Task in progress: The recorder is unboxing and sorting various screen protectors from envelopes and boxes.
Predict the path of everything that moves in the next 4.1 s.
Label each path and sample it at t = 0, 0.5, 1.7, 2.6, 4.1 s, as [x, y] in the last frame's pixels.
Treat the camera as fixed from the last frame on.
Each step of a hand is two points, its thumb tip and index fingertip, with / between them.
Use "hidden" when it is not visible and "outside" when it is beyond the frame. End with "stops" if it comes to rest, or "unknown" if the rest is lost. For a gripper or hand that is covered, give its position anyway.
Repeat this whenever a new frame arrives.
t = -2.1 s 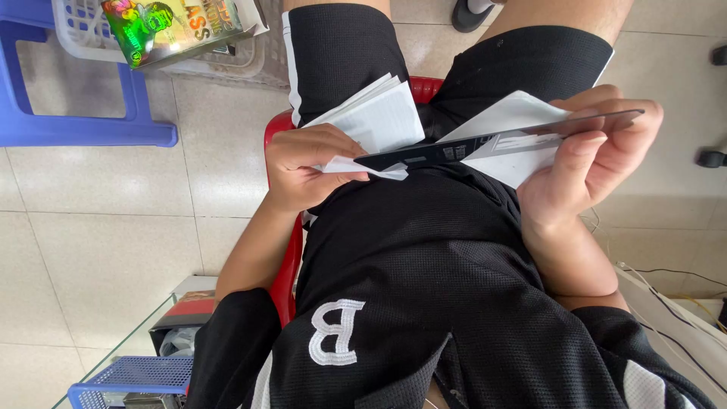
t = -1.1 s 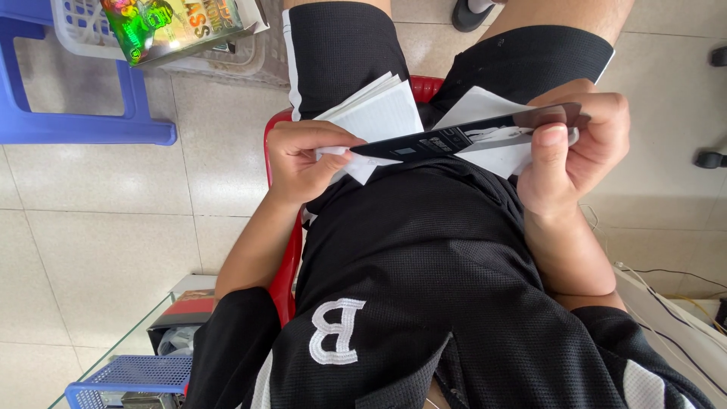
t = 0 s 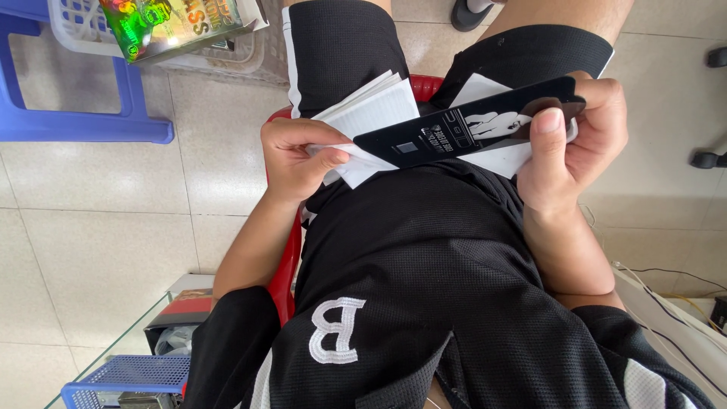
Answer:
black screen protector with white gorilla print: [466, 125] [459, 129] [410, 134] [312, 110] [332, 196]
translucent plastic sleeve: [359, 162] [359, 163] [359, 156] [365, 154] [400, 169]
white envelope marked 6P: [491, 119] [488, 123] hidden [440, 150] [421, 133]
left hand: [347, 154]/[343, 144] [352, 149]/[351, 141] [382, 162]/[379, 146] [337, 146]/[339, 141] [389, 181]/[381, 168]
right hand: [551, 110]/[551, 111] [535, 109]/[545, 112] [420, 131]/[432, 112] [397, 146]/[403, 141] [419, 168]/[417, 157]

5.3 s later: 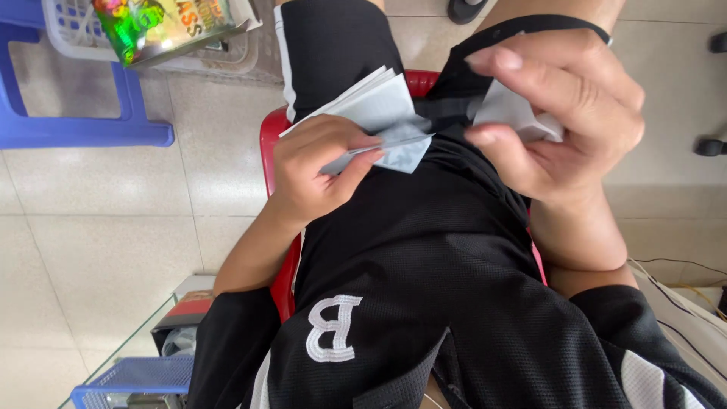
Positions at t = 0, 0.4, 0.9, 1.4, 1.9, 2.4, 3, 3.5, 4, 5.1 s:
black screen protector with white gorilla print: [443, 112] [385, 79] [386, 20] [351, 92] [350, 92] [350, 116] [357, 123] [365, 115] [438, 52] [522, 80]
translucent plastic sleeve: [392, 149] [380, 139] [354, 135] [355, 139] [354, 138] [345, 139] [353, 136] [361, 116] [438, 52] [522, 80]
white envelope marked 6P: [513, 111] [564, 79] outside [460, 67] [426, 76] [423, 94] [410, 110] [445, 110] [466, 93] [379, 103]
left hand: [381, 148]/[371, 143] [369, 134]/[355, 124] [361, 129]/[356, 110] [375, 124]/[366, 109] [359, 124]/[358, 86] [355, 107]/[357, 80] [364, 105]/[356, 69] [344, 110]/[345, 92] [343, 97]/[343, 53] [343, 98]/[334, 63]
right hand: [465, 125]/[496, 61] [473, 60]/[472, 12] outside [401, 49]/[400, 44] [376, 78]/[376, 48] [380, 112]/[378, 98] [374, 131]/[369, 81] [394, 121]/[402, 88] [503, 24]/[496, 23] outside

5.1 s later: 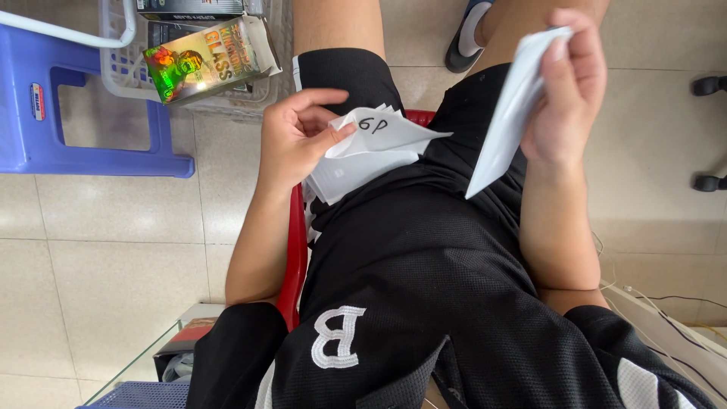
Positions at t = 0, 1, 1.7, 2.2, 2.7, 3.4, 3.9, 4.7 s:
black screen protector with white gorilla print: [509, 111] [408, 166] [419, 168] hidden hidden [484, 133] [537, 119] [485, 121]
translucent plastic sleeve: [509, 111] [408, 168] [421, 170] [405, 170] [404, 182] [484, 134] [537, 119] [485, 121]
white envelope marked 6P: [384, 131] [376, 140] [362, 127] [380, 144] [386, 160] [380, 157] [371, 159] [384, 166]
left hand: [352, 126]/[345, 97] [361, 121]/[355, 113] [316, 101]/[306, 99] [375, 148]/[372, 95] [369, 162]/[353, 169] [378, 158]/[373, 146] [388, 161]/[386, 149] [382, 166]/[379, 156]
right hand: [558, 43]/[551, 33] [401, 170]/[399, 154] [408, 166]/[402, 153] [407, 174]/[407, 164] [413, 186]/[407, 174] [501, 124]/[512, 111] [627, 127]/[650, 79] [564, 106]/[588, 113]

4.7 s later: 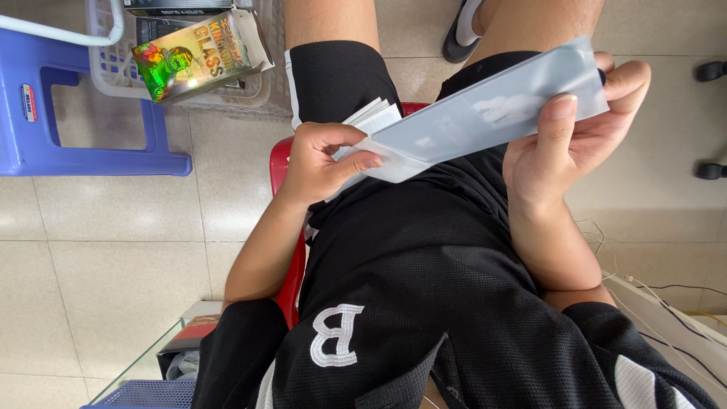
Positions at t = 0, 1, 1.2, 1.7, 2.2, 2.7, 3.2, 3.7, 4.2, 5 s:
black screen protector with white gorilla print: [483, 114] [418, 133] [429, 125] [399, 138] hidden hidden hidden hidden hidden hidden
translucent plastic sleeve: [483, 114] [418, 133] [429, 125] [399, 138] [381, 149] hidden hidden hidden hidden hidden
white envelope marked 6P: [381, 161] [369, 156] [363, 157] [372, 151] [376, 152] [386, 116] [377, 101] [393, 85] [414, 68] [429, 128]
green and gold holographic box: [198, 56] [198, 56] [198, 56] [198, 56] [198, 56] [198, 56] [198, 56] [200, 64] [228, 87] [313, 123]
left hand: [378, 161]/[375, 152] [389, 151]/[384, 143] [395, 159]/[389, 147] [392, 155]/[386, 144] [388, 152]/[388, 141] [342, 110]/[338, 91] [254, 87]/outside [248, 92]/[209, 16] [294, 109]/[195, 62] [347, 145]/[306, 75]
right hand: [564, 96]/[590, 103] [454, 126]/[506, 108] [474, 110]/[532, 96] [440, 124]/[458, 123] [404, 160]/[414, 145] [425, 115]/[431, 105] [429, 87]/[425, 57] [442, 72]/[439, 56] [479, 82]/[497, 61] [499, 157]/[534, 145]

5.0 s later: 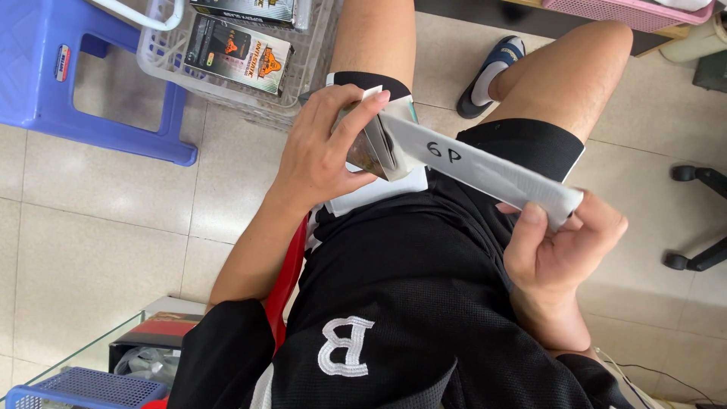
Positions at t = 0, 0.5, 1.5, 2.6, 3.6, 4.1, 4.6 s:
green and gold holographic box: [381, 139] [390, 143] [263, 68] [256, 64] stops
plain white envelope: [381, 191] [381, 191] [371, 176] [408, 204] [436, 234] [431, 249] [438, 247]
left hand: [386, 165]/[382, 97] [400, 171]/[403, 106] [292, 99]/[298, 31] [388, 234]/[443, 201] [411, 261]/[468, 203] [404, 271]/[468, 227] [406, 276]/[469, 225]
right hand: [530, 204]/[564, 200] [528, 188]/[567, 163] [409, 174]/[418, 162] [442, 162]/[460, 160] [476, 246]/[478, 227] [488, 277]/[479, 251] [494, 267]/[490, 244]

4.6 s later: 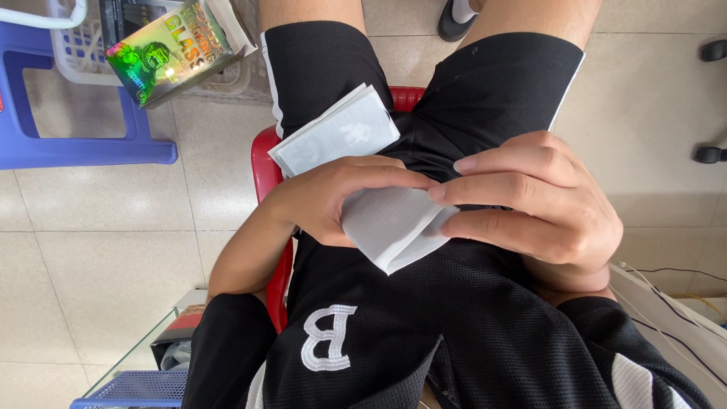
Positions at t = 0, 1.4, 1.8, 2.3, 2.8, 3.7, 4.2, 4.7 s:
plain white envelope: [395, 225] [387, 180] [384, 120] [402, 167] [343, 128] [345, 132] [352, 148] [347, 139]
dark gray screen protector: hidden [548, 176] [537, 121] [405, 159] [365, 126] [364, 145] [376, 164] [369, 153]
left hand: [378, 255]/[433, 190] [378, 211]/[426, 177] [385, 139]/[401, 133] [363, 136]/[443, 151] [312, 111]/[390, 117] [313, 131]/[384, 117] [314, 149]/[405, 135] [314, 150]/[406, 154]
right hand: [451, 239]/[440, 216] [664, 182]/[625, 157] [702, 75]/[665, 75] [434, 89]/[454, 85] [387, 227]/[361, 154] [405, 261]/[341, 196] [434, 253]/[359, 189] unknown

